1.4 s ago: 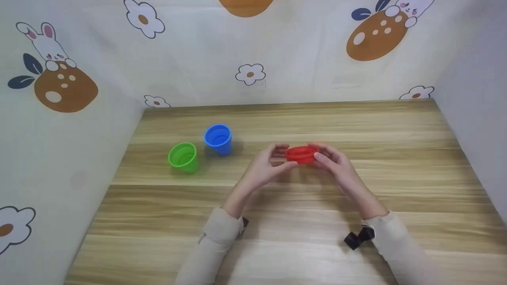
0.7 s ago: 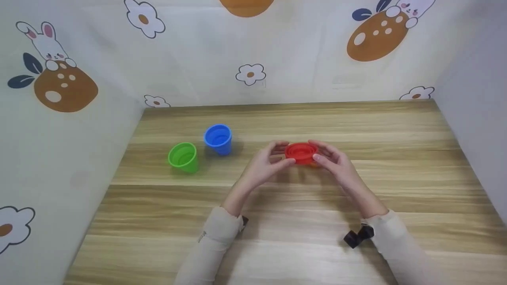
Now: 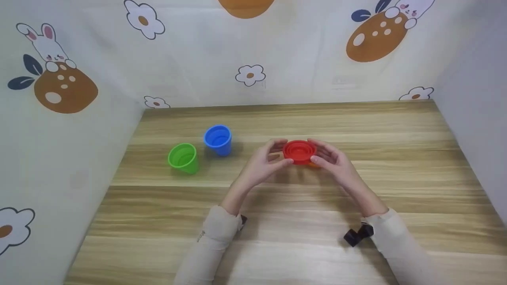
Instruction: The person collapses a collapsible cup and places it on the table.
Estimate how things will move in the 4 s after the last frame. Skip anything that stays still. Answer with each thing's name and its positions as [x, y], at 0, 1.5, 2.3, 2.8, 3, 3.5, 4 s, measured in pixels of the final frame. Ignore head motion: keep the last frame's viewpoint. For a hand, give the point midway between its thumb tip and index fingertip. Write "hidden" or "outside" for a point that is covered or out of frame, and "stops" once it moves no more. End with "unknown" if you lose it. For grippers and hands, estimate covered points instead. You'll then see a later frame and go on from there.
red collapsible cup: [299, 152] [296, 153] [294, 153] [293, 155] [293, 155] [292, 158] [290, 159]
left hand: [287, 152] [285, 154] [282, 154] [281, 155] [282, 156] [281, 159] [279, 161]
right hand: [307, 150] [304, 155] [300, 155] [299, 156] [299, 156] [296, 160] [296, 161]

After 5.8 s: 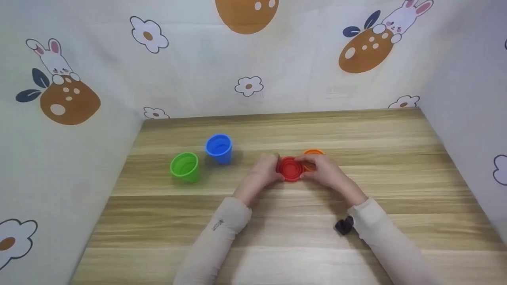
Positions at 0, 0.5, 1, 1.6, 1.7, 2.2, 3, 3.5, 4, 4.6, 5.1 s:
left hand: [278, 175] [280, 175] [274, 164] [259, 157] [257, 156] [248, 150] [233, 144] [226, 143] [221, 145] [219, 146] [217, 146]
right hand: [295, 171] [295, 167] [294, 160] [291, 153] [291, 152] [280, 149] [270, 148] [264, 150] [257, 152] [250, 154] [243, 158]

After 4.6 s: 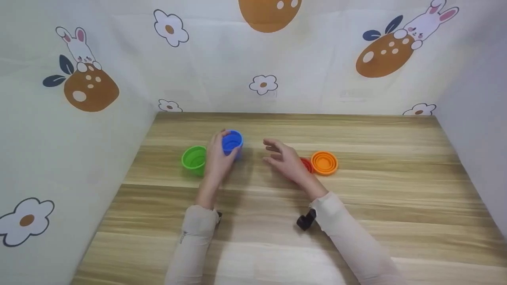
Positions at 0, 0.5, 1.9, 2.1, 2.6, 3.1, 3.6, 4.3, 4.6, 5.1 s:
blue collapsible cup: [232, 144] [232, 144] [233, 144] [233, 144] [235, 143] [239, 142] [244, 143] [253, 146] [258, 148] [266, 151]
left hand: [231, 142] [228, 141] [224, 144] [224, 144] [226, 143] [228, 142] [233, 142] [242, 143] [247, 144] [254, 146]
right hand: [261, 151] [253, 155] [241, 160] [242, 160] [244, 159] [247, 158] [253, 156] [263, 151] [267, 149] [274, 150]

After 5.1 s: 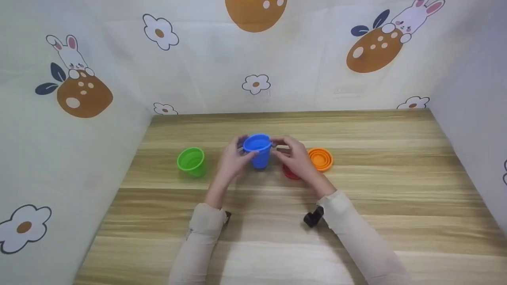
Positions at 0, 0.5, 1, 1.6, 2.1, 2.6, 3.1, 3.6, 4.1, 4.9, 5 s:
blue collapsible cup: [258, 150] [264, 154] [268, 158] [274, 161] [277, 164] [280, 165] [282, 166] stops
left hand: [249, 146] [255, 147] [259, 149] [264, 152] [270, 157] [274, 159] stops
right hand: [268, 148] [272, 150] [274, 153] [278, 157] [282, 158] [286, 157] stops

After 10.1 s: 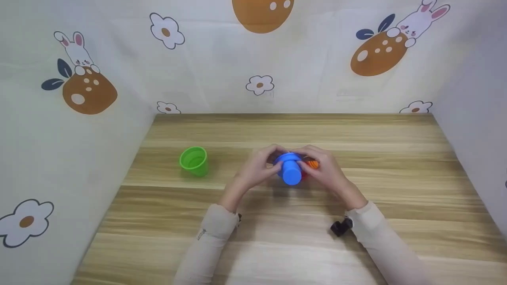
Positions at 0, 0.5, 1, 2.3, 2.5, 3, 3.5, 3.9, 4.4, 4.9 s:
blue collapsible cup: [290, 168] [288, 167] [288, 165] [291, 162] [292, 162] [295, 161] [294, 166] [293, 166] [290, 159] [291, 157]
left hand: [283, 161] [281, 159] [280, 158] [279, 155] [280, 156] [281, 158] [284, 159] [284, 159] [279, 153] [278, 151]

